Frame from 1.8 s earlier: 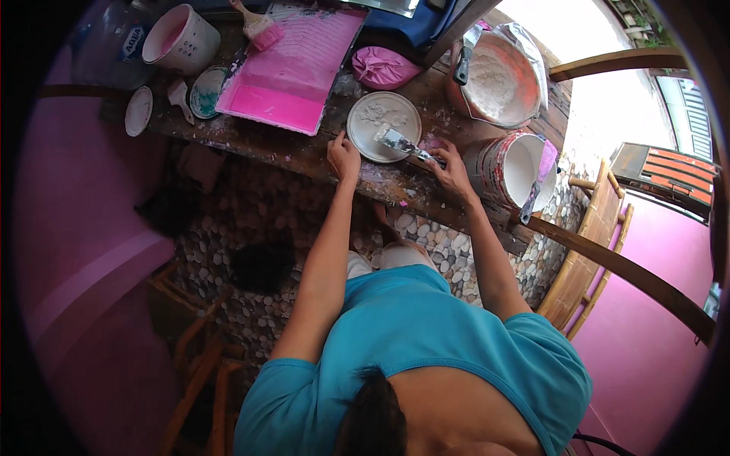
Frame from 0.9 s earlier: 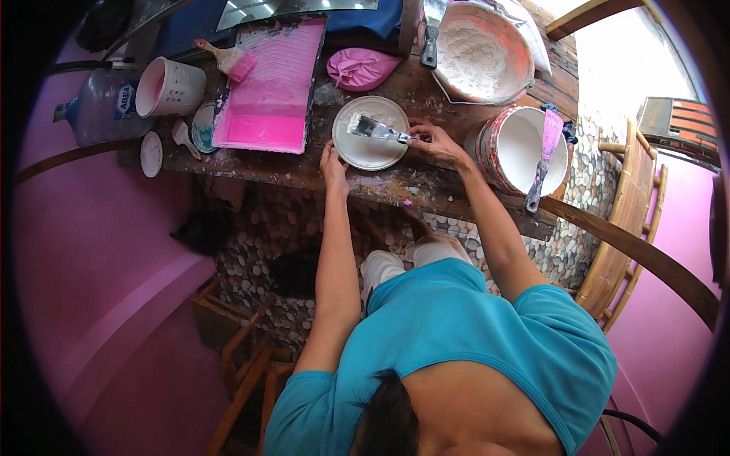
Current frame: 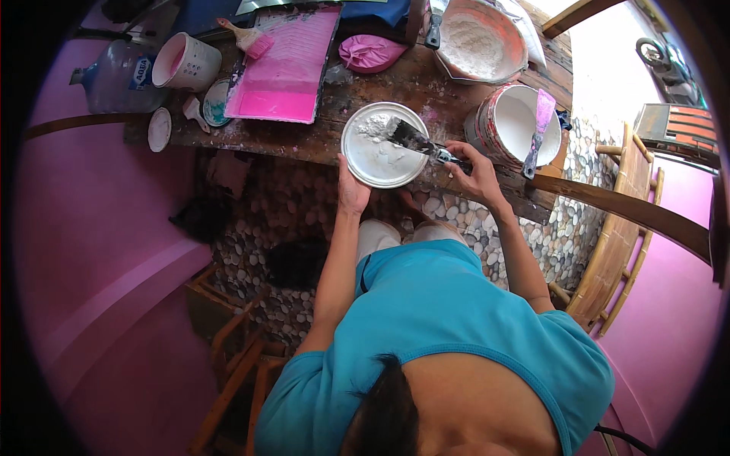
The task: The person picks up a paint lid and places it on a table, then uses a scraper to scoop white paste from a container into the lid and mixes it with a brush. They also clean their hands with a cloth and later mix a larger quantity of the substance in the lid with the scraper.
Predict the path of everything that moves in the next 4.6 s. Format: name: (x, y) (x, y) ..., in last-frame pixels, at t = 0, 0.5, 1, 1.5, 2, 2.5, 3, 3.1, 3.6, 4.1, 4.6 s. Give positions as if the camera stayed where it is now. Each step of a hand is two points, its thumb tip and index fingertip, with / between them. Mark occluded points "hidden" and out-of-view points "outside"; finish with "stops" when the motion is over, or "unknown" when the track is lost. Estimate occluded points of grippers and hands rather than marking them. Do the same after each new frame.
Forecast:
round white paint lid: (386, 145) (410, 197) (463, 306) (488, 368) (490, 399) (493, 415) (475, 430) (471, 435) (449, 445) (444, 447) (442, 447)
black-handled metal scraper: (427, 146) (453, 215) (477, 329) (487, 405) (471, 430) (479, 434) (465, 447) (459, 449) outside outside outside
left hand: (338, 153)/(359, 140) (362, 184)/(391, 178) unknown
right hand: (450, 165)/(451, 150) (480, 242)/(473, 224) (473, 352)/(475, 340) (473, 413)/(482, 408) (459, 435)/(468, 433) (467, 438)/(475, 438) (455, 447)/(462, 448) (449, 451)/(456, 451) outside outside outside

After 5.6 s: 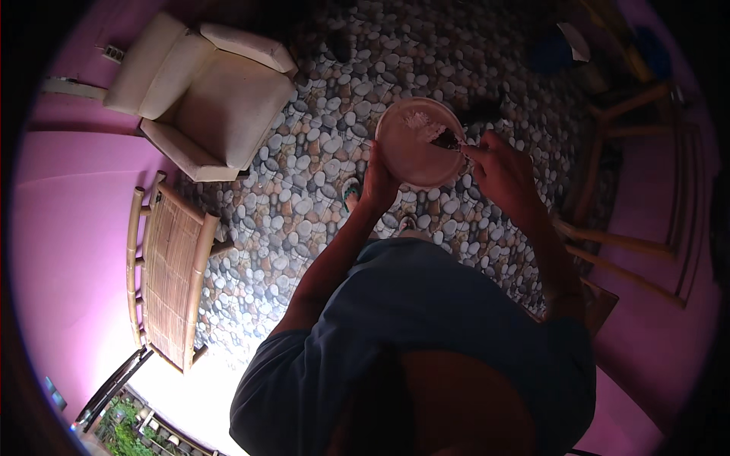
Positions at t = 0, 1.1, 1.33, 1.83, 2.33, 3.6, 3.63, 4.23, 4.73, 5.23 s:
round white paint lid: (421, 142) (296, 94) (270, 109) (258, 146) (281, 116) (314, 8) (317, 5) outside outside outside
black-handled metal scraper: (456, 145) (330, 92) (309, 97) (295, 111) (319, 80) (347, 9) (352, 7) outside outside outside
left hand: (371, 141)/(395, 130) (254, 115)/(280, 97) (238, 136)/(256, 116) (234, 189)/(243, 165) (251, 157)/(262, 134) (273, 15)/(296, 11) (274, 12)/(300, 6) outside outside outside
right hand: (478, 162)/(467, 148) (358, 105)/(348, 90) (334, 103)/(320, 90) (329, 102)/(306, 101) (350, 72)/(329, 71) (365, 20)/(356, 7) (369, 18)/(360, 5) outside outside outside

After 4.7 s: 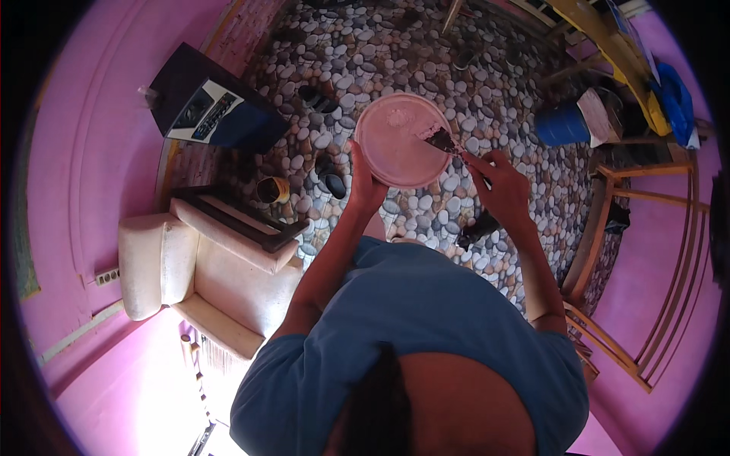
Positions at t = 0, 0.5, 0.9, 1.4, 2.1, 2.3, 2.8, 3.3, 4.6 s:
round white paint lid: (403, 140) (401, 47) (416, 8) outside outside outside outside outside outside
black-handled metal scraper: (454, 148) (452, 57) outside outside outside outside outside outside outside
left hand: (351, 140)/(382, 124) (353, 43)/(378, 40) outside/(394, 2) outside outside unknown
right hand: (474, 167)/(469, 155) (475, 73)/(467, 61) (495, 3)/outside outside outside outside outside outside outside

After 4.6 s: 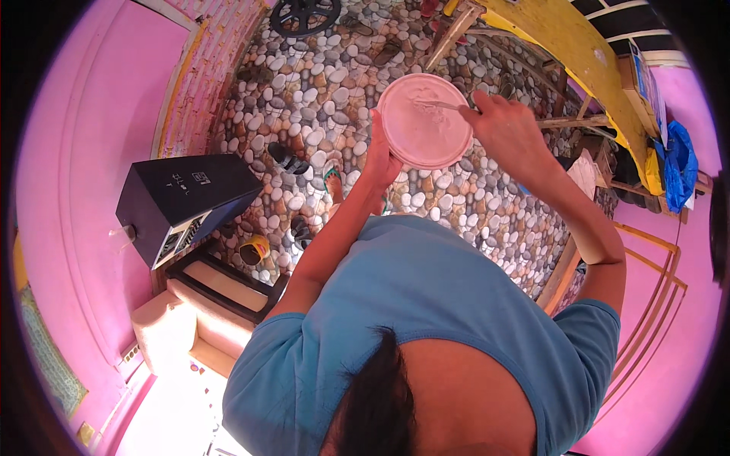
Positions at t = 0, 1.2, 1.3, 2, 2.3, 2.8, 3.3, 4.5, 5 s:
round white paint lid: (424, 121) (398, 148) (398, 149) (397, 156) (397, 151) (400, 154) (407, 145) (394, 135) (386, 115)
black-handled metal scraper: (449, 106) (457, 124) (457, 125) (454, 125) (452, 120) (450, 123) (480, 121) (436, 131) (445, 120)
left hand: (374, 110)/(405, 102) (345, 124)/(379, 122) unknown
right hand: (484, 125)/(472, 111) (482, 127)/(472, 119) (479, 126)/(469, 119) (473, 125)/(464, 118) (470, 116)/(459, 110) (467, 123)/(457, 115) (500, 125)/(492, 112) (476, 142)/(455, 132) (477, 145)/(468, 131)

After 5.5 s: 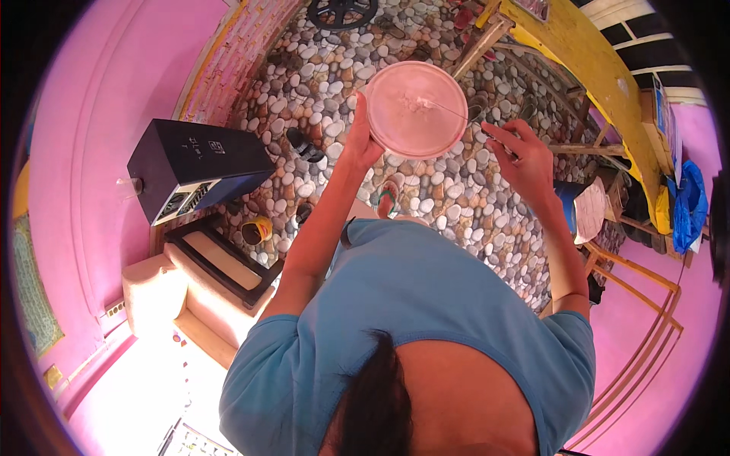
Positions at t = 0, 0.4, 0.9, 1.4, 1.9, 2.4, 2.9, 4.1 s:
round white paint lid: (415, 109) (457, 120) (534, 160) (554, 206) (547, 229) (538, 278) (526, 322) (501, 382)
black-handled metal scraper: (468, 119) (508, 136) (581, 194) (591, 223) (581, 239) (554, 337) (507, 351) (497, 398)
left hand: (360, 89)/(391, 83) (407, 91)/(438, 91) (521, 113)/(532, 132) (575, 173)/(561, 193) (572, 200)/(557, 219) unknown
right hand: (494, 140)/(486, 125) (531, 162)/(525, 146) (590, 211)/(591, 202) (605, 232)/(599, 230) (583, 251)/(583, 245) (556, 345)/(557, 343) (505, 364)/(503, 360) (484, 403)/(491, 402)

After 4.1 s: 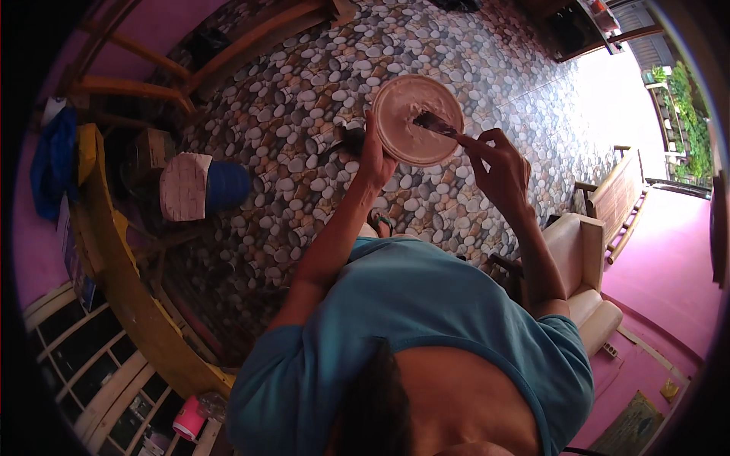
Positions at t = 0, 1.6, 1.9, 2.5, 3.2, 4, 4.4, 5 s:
round white paint lid: (417, 120) (419, 127) (402, 145) (388, 172) (385, 162) (409, 172) (402, 176) (381, 195)
black-handled metal scraper: (447, 130) (453, 137) (442, 168) (426, 194) (441, 165) (445, 169) (465, 158) (432, 197)
left hand: (368, 109)/(396, 99) (369, 117)/(398, 109) (352, 146)/(374, 131) (336, 187)/(354, 167) (339, 179)/(355, 158) (361, 155)/(383, 153) (349, 167)/(375, 158) (330, 208)/(351, 189)
right hand: (472, 149)/(461, 138) (469, 157)/(462, 146) (469, 189)/(456, 178) (451, 212)/(438, 203) (471, 189)/(458, 176) (466, 176)/(457, 168) (492, 160)/(476, 147) (451, 194)/(439, 189)

